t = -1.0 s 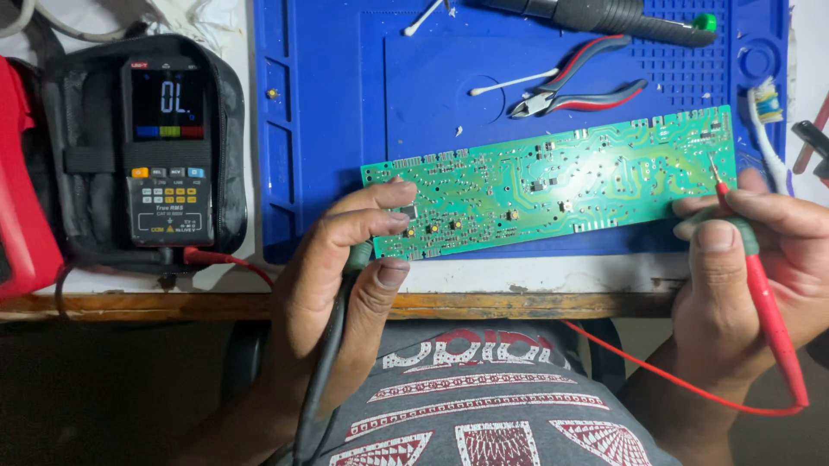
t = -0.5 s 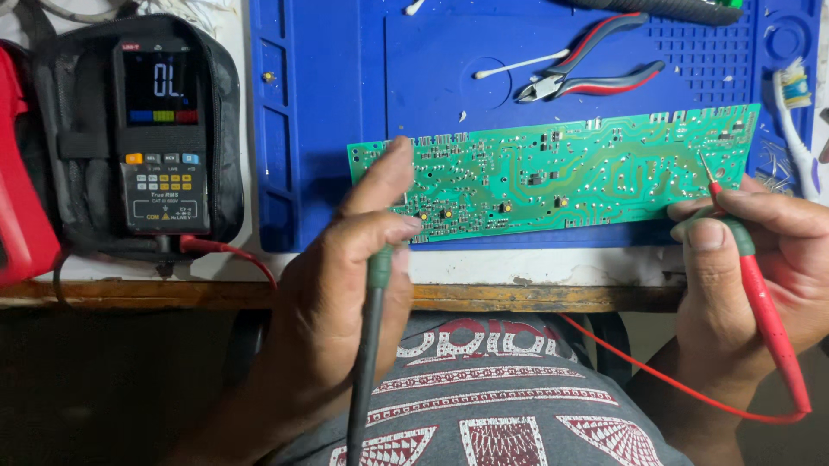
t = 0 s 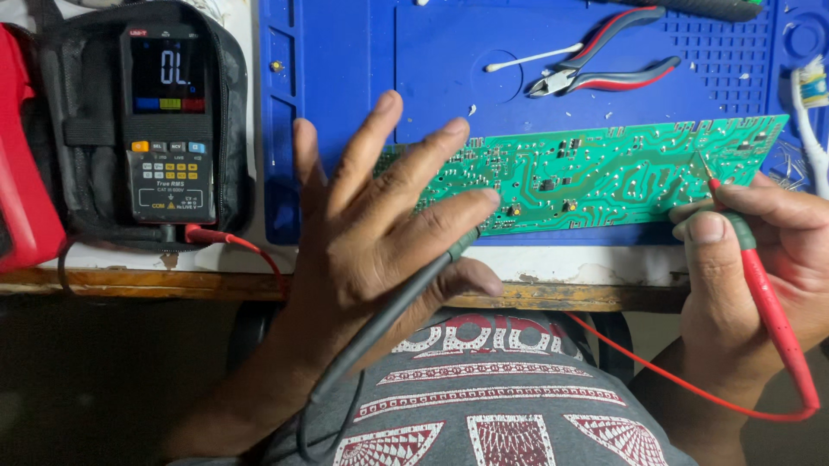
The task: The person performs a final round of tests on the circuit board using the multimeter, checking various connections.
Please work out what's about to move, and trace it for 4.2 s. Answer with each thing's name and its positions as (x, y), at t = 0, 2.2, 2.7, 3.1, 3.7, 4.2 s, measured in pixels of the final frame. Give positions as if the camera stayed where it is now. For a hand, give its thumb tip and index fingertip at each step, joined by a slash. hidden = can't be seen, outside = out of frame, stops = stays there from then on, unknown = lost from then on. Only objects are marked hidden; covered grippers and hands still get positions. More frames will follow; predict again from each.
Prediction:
red multimeter probe: (767, 300) hidden hidden hidden (736, 328) (666, 316)
black multimeter probe: (402, 300) (174, 261) (156, 272) (140, 272) (461, 261) (431, 284)
left hand: (494, 291)/(488, 206) (179, 194)/(157, 151) (162, 199)/(147, 158) (150, 196)/(131, 150) (444, 321)/(464, 281) (520, 260)/(504, 201)

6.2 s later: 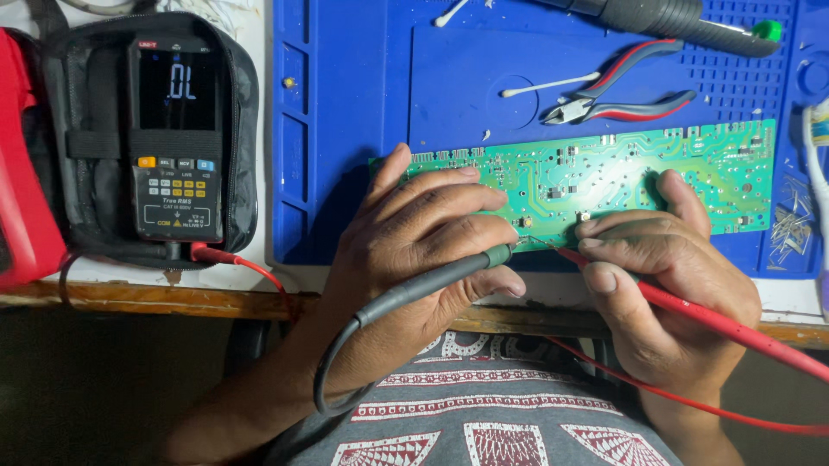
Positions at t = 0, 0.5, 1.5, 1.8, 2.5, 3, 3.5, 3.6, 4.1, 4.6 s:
green circuit board: (573, 192) (574, 192) (590, 187) (577, 192) (576, 193) (576, 192) (577, 191) (576, 193) (594, 181) (598, 182)
red multimeter probe: (700, 313) (702, 315) (662, 288) (698, 314) (701, 310) (698, 310) (695, 309) (693, 308) (667, 274) (671, 275)
black multimeter probe: (437, 280) (444, 280) (473, 273) (447, 281) (435, 278) (440, 285) (440, 285) (442, 285) (479, 268) (483, 272)
right hand: (596, 263)/(590, 257) (597, 262)/(590, 258) (611, 262)/(599, 253) (596, 264)/(590, 263) (605, 275)/(592, 258) (600, 274)/(590, 257) (598, 270)/(590, 258) (597, 269)/(589, 260) (628, 257)/(605, 237) (636, 257)/(611, 236)

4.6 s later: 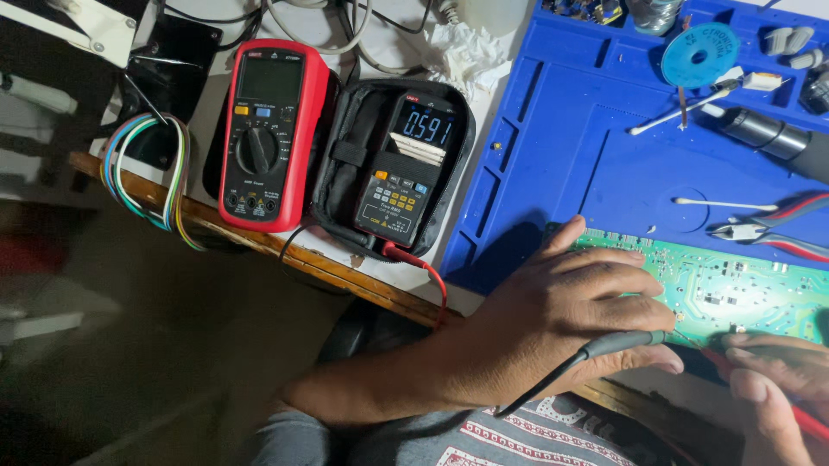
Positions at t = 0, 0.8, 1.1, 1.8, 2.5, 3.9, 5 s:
green circuit board: (728, 298) (742, 296) (739, 295) (742, 293) (723, 293) (746, 296) (723, 298)
red multimeter probe: (803, 417) outside outside outside (795, 402) outside (793, 416)
black multimeter probe: (624, 340) (581, 338) (576, 342) (574, 341) (613, 337) (579, 325) (605, 325)
left hand: (665, 370)/(667, 330) (656, 358)/(655, 321) (658, 359)/(650, 322) (654, 354)/(652, 321) (655, 367)/(658, 329) (662, 349)/(656, 317) (660, 354)/(654, 322)
right hand: (763, 384)/(734, 355) (754, 360)/(736, 358) (750, 360)/(736, 361) (736, 357)/(723, 359) (745, 367)/(725, 348) (731, 369)/(722, 366) (719, 371)/(721, 360)

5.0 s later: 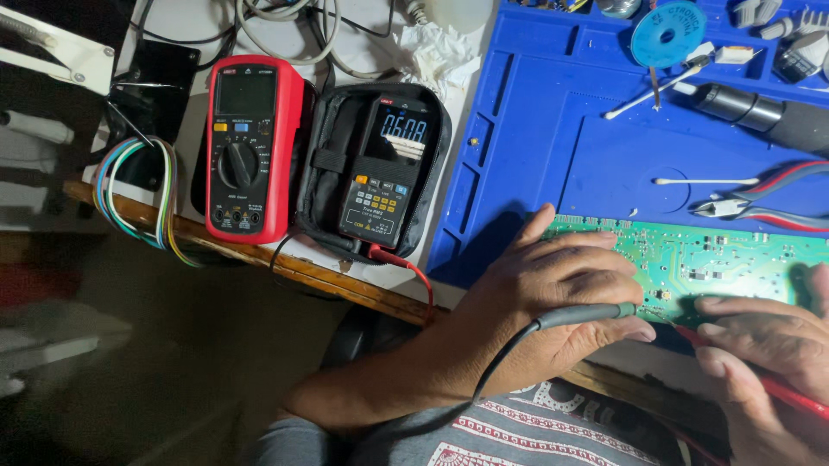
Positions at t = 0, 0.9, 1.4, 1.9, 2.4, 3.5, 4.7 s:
green circuit board: (703, 277) (727, 276) (727, 272) (727, 271) (729, 273) stops
red multimeter probe: (784, 392) outside (823, 431) (821, 429) (820, 428) (822, 429) (803, 417)
black multimeter probe: (586, 313) (565, 326) (563, 323) (562, 324) (565, 323) (564, 325) (574, 319)
right hand: (708, 351)/(711, 340) (726, 368)/(726, 351) (714, 367)/(718, 351) (712, 365)/(716, 349) stops

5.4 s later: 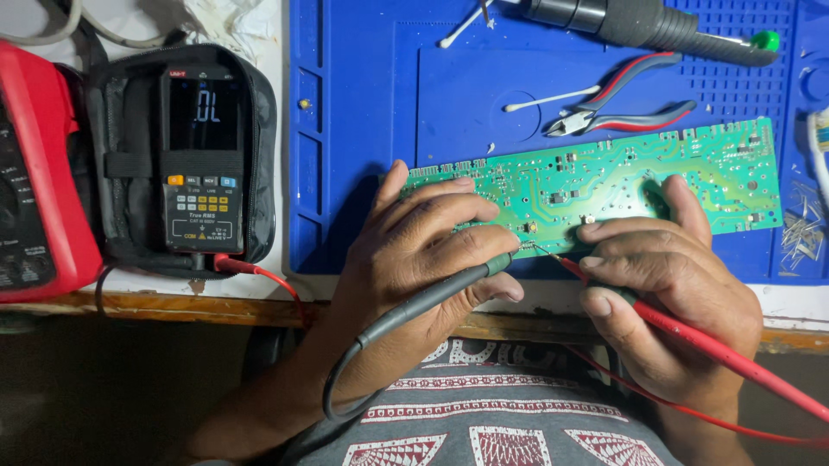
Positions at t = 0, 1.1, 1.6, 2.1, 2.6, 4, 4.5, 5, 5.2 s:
red multimeter probe: (686, 333) (668, 307) (699, 326) (693, 322) stops
black multimeter probe: (438, 293) (463, 279) (444, 304) (444, 310) (446, 306) (438, 297) (438, 303) (444, 318) (445, 328)
left hand: (520, 289)/(512, 250) (519, 297)/(515, 253) (524, 297)/(513, 255) (529, 300)/(509, 260) (529, 297)/(509, 257) (516, 289)/(509, 251) (519, 302)/(512, 257) (532, 303)/(503, 270) (530, 306)/(506, 273)

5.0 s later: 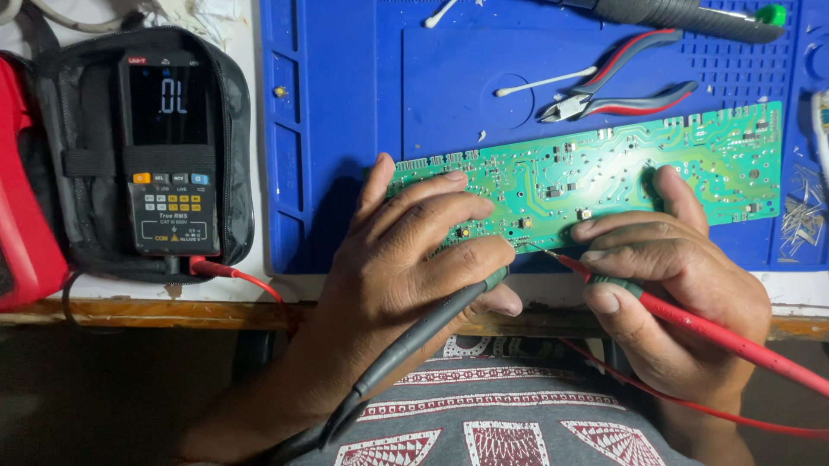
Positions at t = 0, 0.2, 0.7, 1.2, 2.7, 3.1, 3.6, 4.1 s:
red multimeter probe: (692, 322) (691, 323) (697, 311) (669, 278) (704, 312) (700, 309) (695, 307) (671, 301)
black multimeter probe: (434, 321) (436, 332) (442, 332) (468, 323) (438, 332) (432, 330) (435, 335) (462, 329)
right hand: (597, 286)/(594, 269) (596, 285)/(593, 268) (591, 272)/(589, 268) (621, 267)/(607, 247) (596, 273)/(596, 269) (596, 268)/(594, 269) (592, 266)/(589, 266) (596, 268)/(592, 275)

